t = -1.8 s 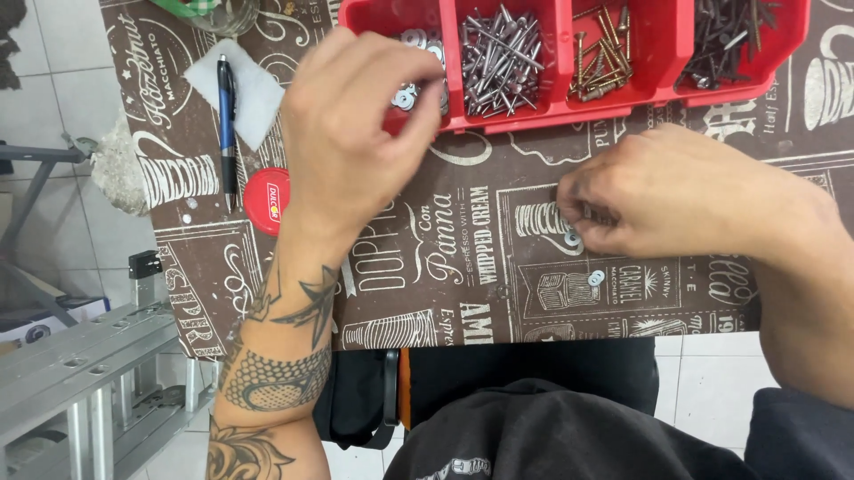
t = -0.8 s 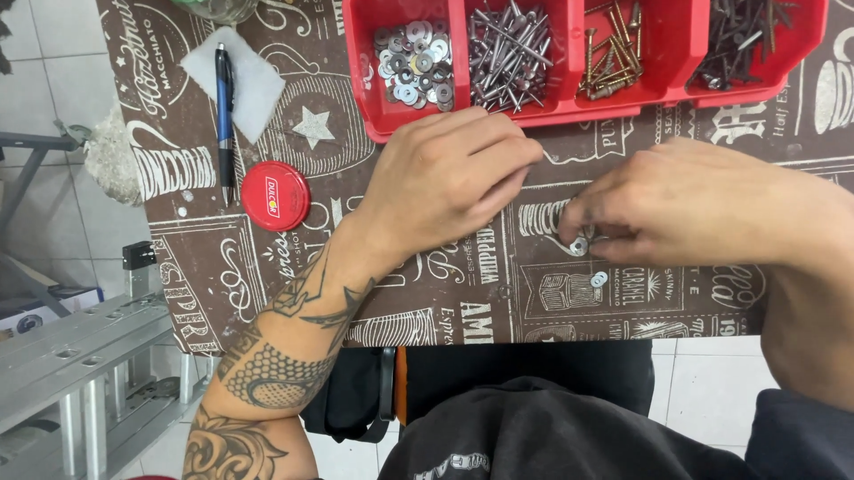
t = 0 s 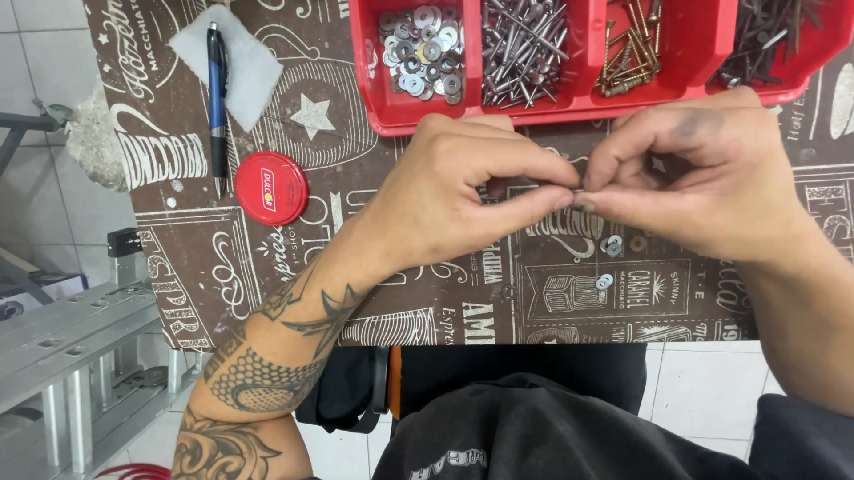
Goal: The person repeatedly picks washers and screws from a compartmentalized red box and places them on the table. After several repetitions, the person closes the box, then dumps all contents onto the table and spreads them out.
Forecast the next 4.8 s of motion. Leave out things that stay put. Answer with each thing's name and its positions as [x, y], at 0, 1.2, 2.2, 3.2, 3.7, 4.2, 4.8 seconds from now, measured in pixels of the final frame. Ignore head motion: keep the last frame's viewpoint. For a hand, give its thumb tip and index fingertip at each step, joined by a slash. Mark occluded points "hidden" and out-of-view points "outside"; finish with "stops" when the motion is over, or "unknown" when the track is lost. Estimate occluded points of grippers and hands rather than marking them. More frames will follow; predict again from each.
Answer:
small silver washer: [579, 196] [562, 191] [462, 52] hidden hidden hidden hidden
small silver washer: [612, 245] hidden [610, 239] [584, 174] [575, 189] [503, 151] hidden
left hand: [574, 198]/[580, 187] [549, 207]/[563, 217] [464, 50]/[460, 45] [461, 50]/[452, 53] [569, 200]/[574, 193] [488, 110]/[497, 134] [557, 194]/[553, 204]
right hand: [571, 202]/[588, 187] [573, 248]/[576, 244] [618, 249]/[648, 245] [582, 181]/[590, 164] [575, 201]/[582, 181] [574, 196]/[581, 182] [569, 203]/[573, 189]

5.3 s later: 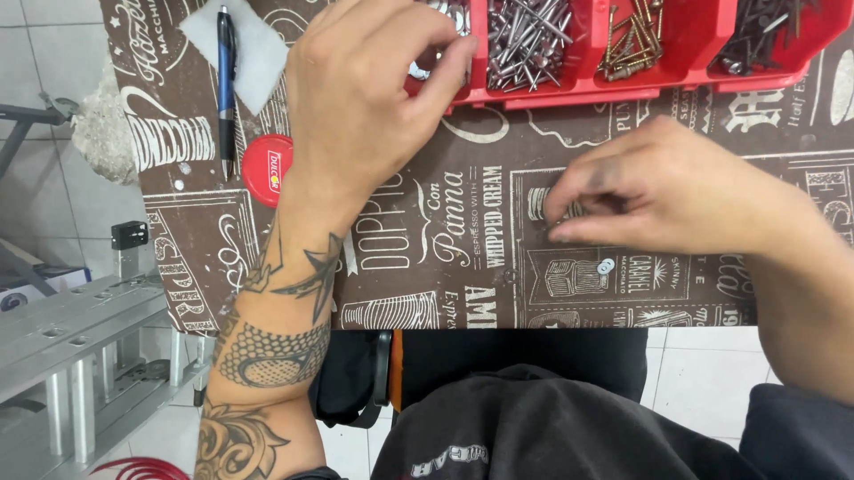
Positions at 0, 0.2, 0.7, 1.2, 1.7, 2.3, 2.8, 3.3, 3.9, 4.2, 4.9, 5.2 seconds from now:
small silver washer: [538, 214] [529, 228] [510, 257] [555, 174] [447, 15] hidden hidden hidden hidden hidden hidden hidden
small silver washer: [606, 265] [606, 265] [606, 265] [606, 265] [606, 265] [600, 245] [595, 229] [563, 147] [449, 33] hidden hidden hidden
dull metal washer: [640, 228] [640, 228] [640, 228] [640, 228] [640, 228] [640, 228] [640, 228] [640, 228] [640, 228] [643, 225] [596, 272] [585, 262]
left hand: [461, 27]/[441, 53] [500, 58]/[472, 80] [544, 178]/[526, 177] [549, 182]/[550, 178] [417, 10]/[427, 38] [514, 68]/[502, 83] [580, 175]/[589, 170] [564, 150]/[556, 165] [453, 35]/[422, 73] [561, 164]/[521, 186] [597, 265]/[599, 266] [585, 263]/[591, 262]
right hand: [556, 245]/[551, 224] [532, 276]/[505, 247] [514, 265]/[525, 264] [551, 192]/[572, 168] [570, 178]/[586, 166] [607, 269]/[609, 239] [597, 227]/[602, 219] [577, 119]/[582, 108] [647, 221]/[652, 197] [649, 218]/[657, 199] [593, 250]/[609, 253] [585, 235]/[600, 243]

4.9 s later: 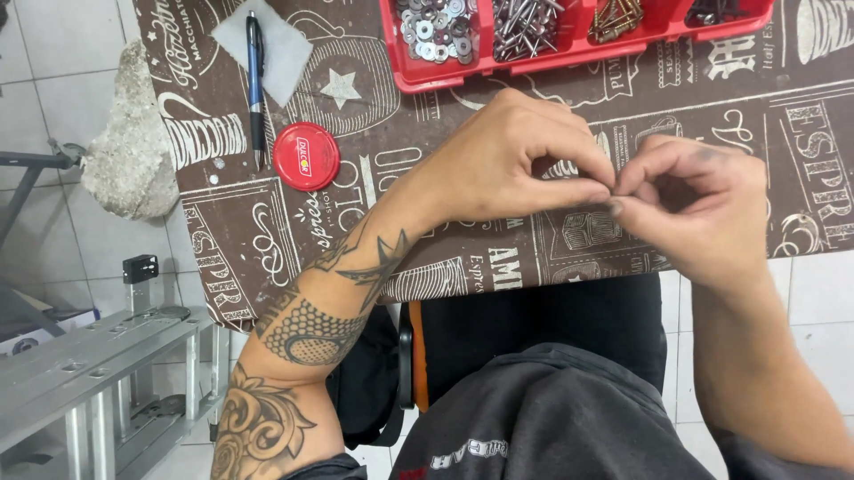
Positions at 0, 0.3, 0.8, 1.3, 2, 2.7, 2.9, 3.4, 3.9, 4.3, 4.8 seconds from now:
small silver washer: [619, 190] [619, 190] [619, 190] [619, 190] [619, 190] [619, 190] [616, 191] [587, 126] outside hidden hidden
left hand: [612, 195]/[614, 194] [601, 196]/[606, 195] outside [596, 166]/[605, 165] [553, 91]/[557, 105] outside [523, 38]/[522, 56] [579, 132]/[587, 124] outside outside [516, 40]/outside
right hand: [603, 198]/[619, 197] [595, 185]/[610, 189] [639, 182]/[640, 161] [635, 185]/[652, 186] [607, 205]/[627, 167] [633, 201]/[633, 175] [622, 201]/[625, 184] [587, 128]/[615, 118] [577, 66]/[592, 62] outside/[696, 27] outside

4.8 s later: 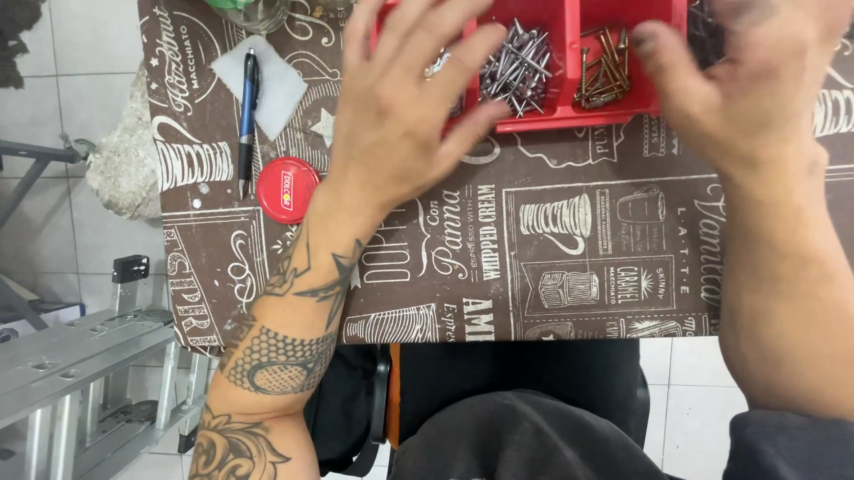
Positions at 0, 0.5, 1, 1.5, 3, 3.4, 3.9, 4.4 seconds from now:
left hand: [501, 102]/[492, 32] [519, 127]/[493, 7] [535, 129]/[489, 10] [514, 137]/[488, 54] [506, 140]/[488, 34] [509, 143]/[486, 23] [511, 141]/[489, 58] [516, 108]/[471, 30]
right hand: [621, 37]/[654, 28] [498, 121]/[515, 13] [498, 123]/[515, 32] [526, 101]/[544, 9] [487, 137]/[516, 11] [489, 141]/[519, 18] [492, 137]/[526, 2] [581, 57]/outside

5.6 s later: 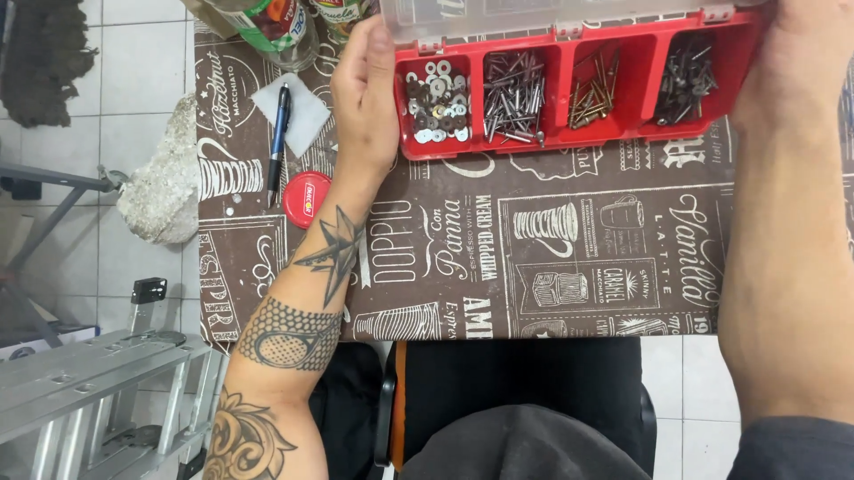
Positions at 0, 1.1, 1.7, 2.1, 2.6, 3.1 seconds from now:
left hand: [372, 32]/[406, 16] [463, 98]/[422, 27] [487, 108]/[444, 35] [441, 78]/[434, 26] [449, 86]/[438, 29] [478, 146]/[489, 75]
right hand: outside [653, 68]/[685, 31] [556, 86]/[597, 41] [561, 109]/[577, 41] [558, 131]/[587, 21] [624, 137]/[605, 25]

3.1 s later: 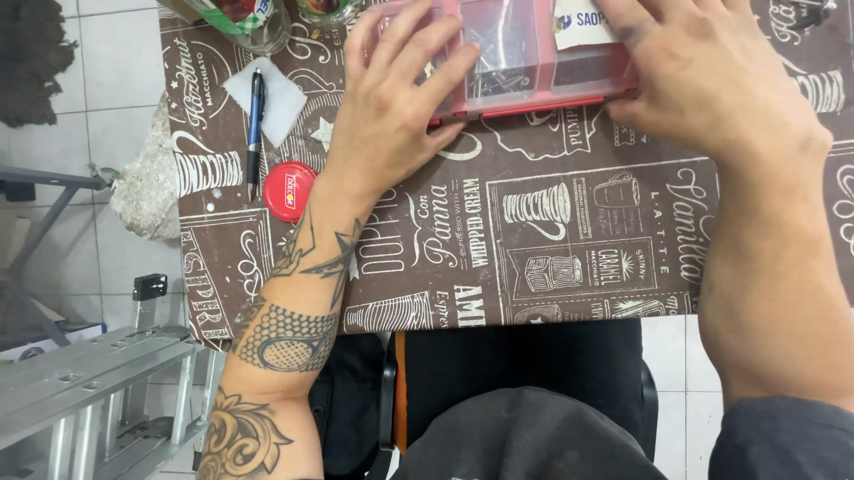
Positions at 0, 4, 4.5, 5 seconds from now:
pile of silver washers: hidden [450, 115] [459, 105] [476, 103]
pile of silver nails: [502, 60] [502, 60] [558, 129] hidden
pile of dark nails: [676, 69] [676, 69] [676, 69] [688, 94]
left hand: [465, 124]/[471, 46] [440, 64]/[440, 18] [641, 127]/[622, 27] [652, 144]/[702, 117]

